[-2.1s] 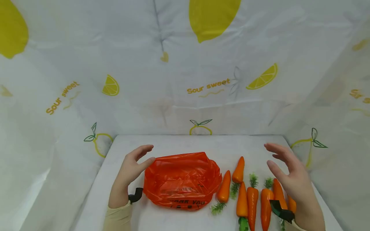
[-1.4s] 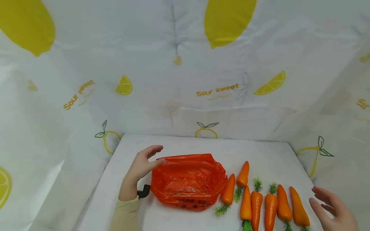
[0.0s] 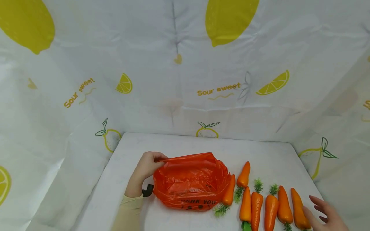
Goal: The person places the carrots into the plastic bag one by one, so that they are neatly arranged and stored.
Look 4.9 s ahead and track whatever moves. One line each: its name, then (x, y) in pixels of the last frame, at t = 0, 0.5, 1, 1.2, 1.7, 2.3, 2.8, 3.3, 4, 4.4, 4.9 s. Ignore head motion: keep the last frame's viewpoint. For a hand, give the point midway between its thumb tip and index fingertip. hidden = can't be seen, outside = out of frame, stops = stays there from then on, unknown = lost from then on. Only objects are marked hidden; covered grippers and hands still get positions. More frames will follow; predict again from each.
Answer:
slender light orange carrot: (299, 209) (298, 207) (297, 205) (297, 204) (308, 199) (312, 185) (298, 173) (279, 165) (249, 159) (230, 158) (214, 162)

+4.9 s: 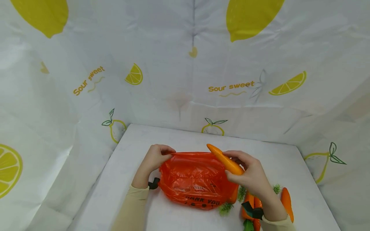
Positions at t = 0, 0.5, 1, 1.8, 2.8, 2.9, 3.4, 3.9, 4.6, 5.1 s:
slender light orange carrot: (226, 160) (211, 162) (203, 164) (192, 169) (188, 177) (188, 177) (187, 182) stops
right hand: (229, 164) (215, 165) (208, 168) (198, 173) (192, 180) (192, 181) (191, 185) (189, 186) (189, 182) (190, 173)

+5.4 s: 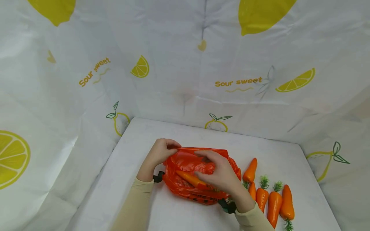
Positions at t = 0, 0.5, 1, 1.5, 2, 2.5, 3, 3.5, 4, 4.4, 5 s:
plump orange carrot: (287, 203) (287, 203) (287, 203) (287, 203) (287, 203) (287, 203) (287, 203) (291, 199) (291, 198) (291, 197) (300, 195)
right hand: (199, 164) (219, 158) (245, 159) (272, 166) (292, 178) (296, 186) (294, 192) (291, 198) (291, 203) (291, 204) (300, 202)

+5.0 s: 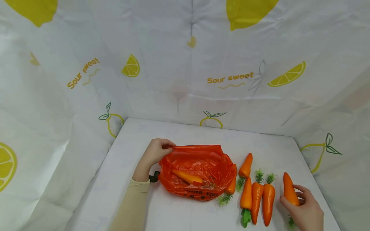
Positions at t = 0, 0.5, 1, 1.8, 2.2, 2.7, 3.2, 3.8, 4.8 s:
plump orange carrot: (290, 190) (296, 181) (293, 172) (279, 159) (268, 155) (251, 150) (234, 146) (211, 151) (192, 162)
right hand: (294, 195) (300, 183) (298, 173) (284, 162) (272, 158) (255, 154) (239, 151) (217, 156) (198, 168)

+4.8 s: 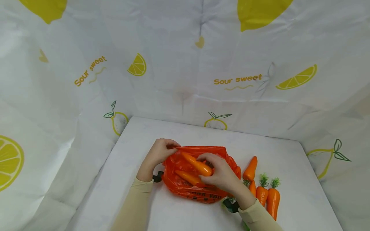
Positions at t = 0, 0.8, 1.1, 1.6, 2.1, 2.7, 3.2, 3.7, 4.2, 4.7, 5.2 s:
right hand: (202, 170) (199, 173) (198, 173) (199, 172) (200, 174) (200, 172) (203, 166) (214, 162) (234, 160) (256, 165) (271, 170)

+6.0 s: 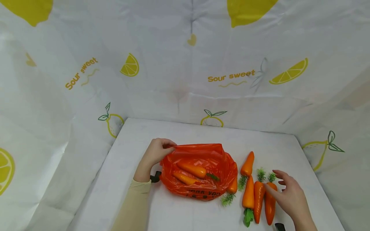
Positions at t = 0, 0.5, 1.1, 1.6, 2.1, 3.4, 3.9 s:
long dark orange carrot: (270, 203) (270, 202) (272, 202) (274, 202) (280, 196) (264, 169) (253, 164)
right hand: (274, 178) (274, 183) (273, 186) (276, 185) (282, 178) (264, 152) (253, 147)

